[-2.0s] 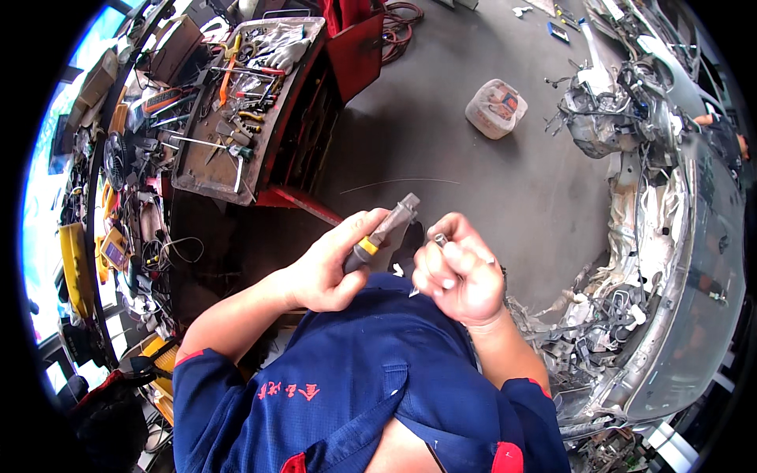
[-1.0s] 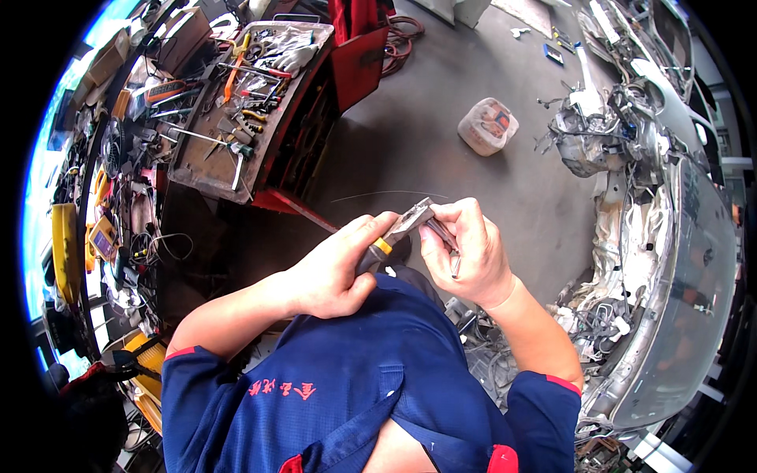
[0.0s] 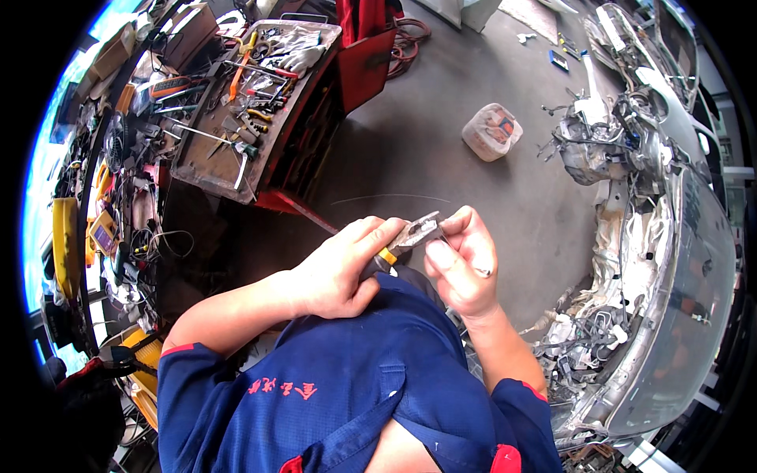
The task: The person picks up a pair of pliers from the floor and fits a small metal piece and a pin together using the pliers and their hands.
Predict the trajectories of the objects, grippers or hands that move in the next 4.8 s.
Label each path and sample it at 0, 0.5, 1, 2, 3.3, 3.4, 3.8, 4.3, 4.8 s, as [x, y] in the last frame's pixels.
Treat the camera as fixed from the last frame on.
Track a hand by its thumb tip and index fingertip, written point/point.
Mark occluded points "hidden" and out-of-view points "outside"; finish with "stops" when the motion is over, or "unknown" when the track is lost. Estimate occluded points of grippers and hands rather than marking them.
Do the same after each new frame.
pliers with yellow and grey handles: [397, 246] [398, 259] [385, 232] [389, 256] [394, 248] [394, 248] [398, 272] [386, 243] [391, 254]
small metal piece with pin: [455, 248] [451, 277] [445, 239] [438, 247] [455, 254] [455, 254] [413, 329] [455, 254] [457, 270]
left hand: [364, 276]/[399, 218] [376, 260]/[419, 234] [358, 267]/[398, 211] [361, 272]/[403, 226] [367, 279]/[401, 219] [368, 281]/[402, 220] [371, 266]/[418, 244] [360, 274]/[402, 215] [365, 282]/[403, 224]
right hand: [433, 246]/[449, 232] [462, 269]/[416, 265] [427, 236]/[439, 219] [439, 261]/[443, 253] [430, 247]/[447, 236] [428, 248]/[444, 238] [441, 264]/[414, 277] [436, 244]/[445, 241] [431, 253]/[445, 248]

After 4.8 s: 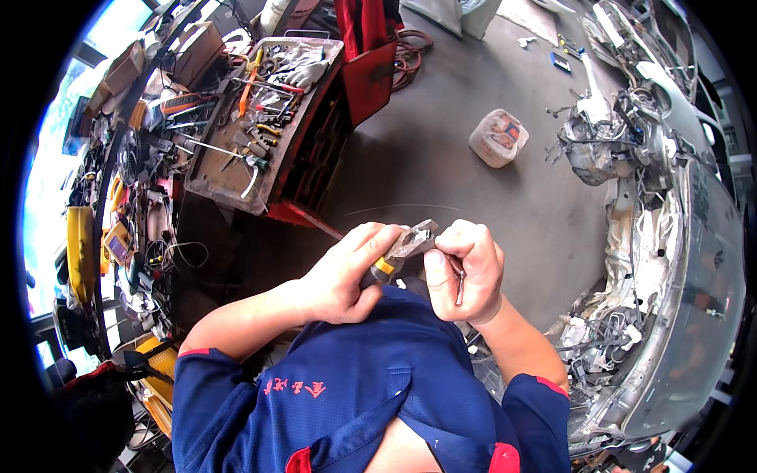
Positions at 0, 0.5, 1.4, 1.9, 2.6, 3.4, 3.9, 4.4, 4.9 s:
pliers with yellow and grey handles: [394, 254] [386, 254] [389, 246] [389, 287] [390, 260] [390, 252] [375, 231] [374, 233] [418, 224]
small metal piece with pin: [455, 266] [433, 268] [443, 253] [414, 344] [440, 279] [452, 257] [419, 222] [429, 247] [489, 244]
left hand: [370, 283]/[403, 225] [362, 271]/[402, 225] [369, 276]/[395, 223] [377, 269]/[409, 267] [372, 262]/[414, 237] [371, 276]/[399, 226] [358, 262]/[374, 218] [359, 260]/[385, 209] [399, 226]/[445, 191]
right hand: [430, 251]/[442, 245] [442, 249]/[426, 252] [422, 241]/[435, 240] [418, 290]/[395, 300] [428, 253]/[428, 262] [443, 230]/[447, 232] [426, 209]/[428, 212] [433, 216]/[427, 228] [480, 210]/[478, 212]

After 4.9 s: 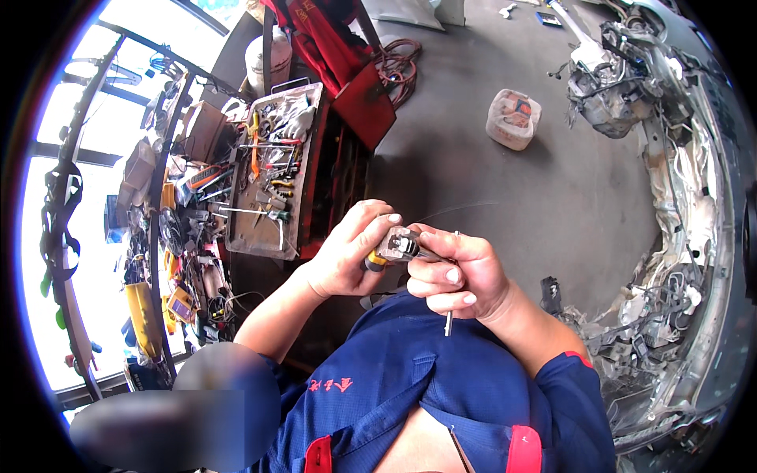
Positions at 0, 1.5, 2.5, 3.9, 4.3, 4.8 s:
pliers with yellow and grey handles: [387, 251] [451, 53] [474, 0] outside outside outside
small metal piece with pin: [440, 259] [468, 38] outside outside outside outside
left hand: [376, 255]/[397, 215] [443, 65]/[452, 60] [483, 13]/outside [472, 5]/outside [473, 3]/outside [470, 7]/outside
right hand: [428, 226]/[413, 232] [466, 32]/[472, 34] outside outside outside outside

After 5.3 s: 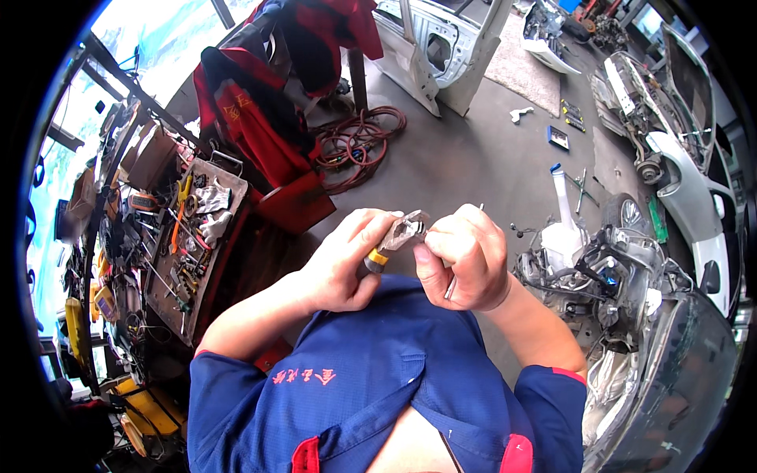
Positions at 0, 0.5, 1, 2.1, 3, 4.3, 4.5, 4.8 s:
pliers with yellow and grey handles: [387, 245] [394, 263] [389, 246] [383, 231] [374, 230] [381, 229] [380, 234] [377, 245]
small metal piece with pin: [453, 278] [442, 277] [439, 256] [426, 233] [422, 243] [431, 240] [430, 247] [429, 261]
left hand: [369, 268]/[398, 213] [370, 254]/[410, 229] [376, 264]/[408, 218] [364, 266]/[388, 219] [361, 251]/[393, 203] [367, 248]/[401, 204] [366, 250]/[401, 209] [364, 252]/[398, 214]
right hand: [419, 241]/[430, 238] [435, 251]/[428, 254] [438, 227]/[435, 235] [411, 226]/[419, 220] [430, 213]/[421, 217] [438, 212]/[439, 229] [437, 217]/[434, 231] [428, 225]/[418, 240]

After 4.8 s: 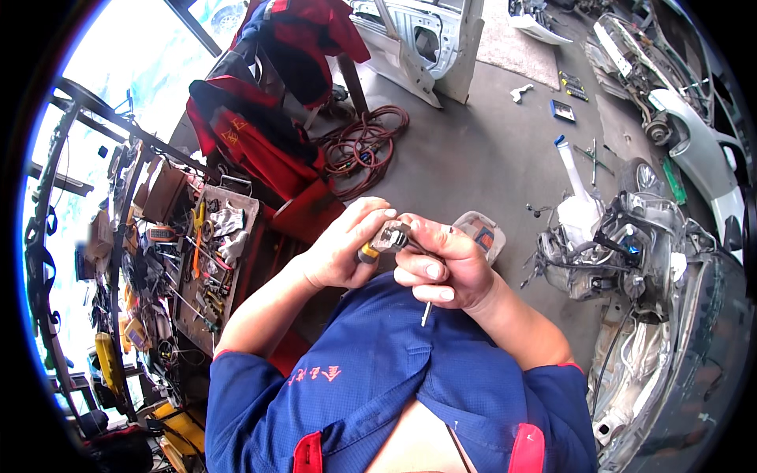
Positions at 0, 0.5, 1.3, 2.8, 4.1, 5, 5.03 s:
pliers with yellow and grey handles: [378, 244] [380, 257] [379, 225] [336, 257] [391, 156] [477, 60] [477, 57]
small metal piece with pin: [426, 252] [423, 279] [433, 214] [353, 237] [425, 140] [504, 63] [502, 61]
left hand: [369, 251]/[393, 210] [374, 256]/[396, 227] [372, 262]/[385, 210] [328, 289]/[335, 244] [374, 176]/[394, 148] [457, 63]/[486, 52] [458, 60]/[486, 50]
right hand: [421, 217]/[411, 233] [411, 241]/[395, 261] [433, 198]/[432, 206] [348, 234]/[346, 229] [423, 134]/[421, 136] [497, 58]/[502, 58] [495, 57]/[501, 56]

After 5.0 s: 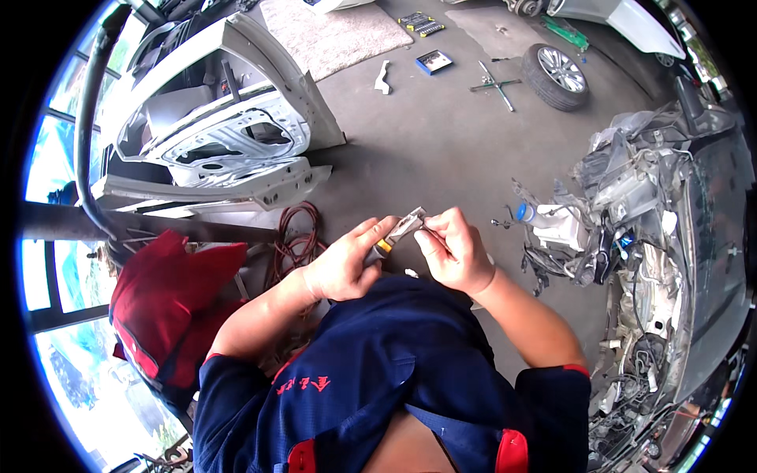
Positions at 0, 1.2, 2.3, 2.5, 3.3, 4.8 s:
pliers with yellow and grey handles: [392, 238] [450, 133] [419, 84] [417, 81] [419, 87] [416, 89]
small metal piece with pin: [438, 238] [499, 119] [464, 66] [467, 72] [464, 80] [460, 85]
left hand: [372, 261]/[393, 214] [435, 156]/[458, 107] [400, 111]/[425, 64] [396, 106]/[422, 58] [399, 115]/[419, 74] [387, 109]/[418, 62]
right hand: [421, 231]/[431, 228] [496, 113]/[493, 113] [463, 60]/[464, 64] [464, 55]/[463, 61] [460, 70]/[460, 73] [461, 63]/[441, 87]

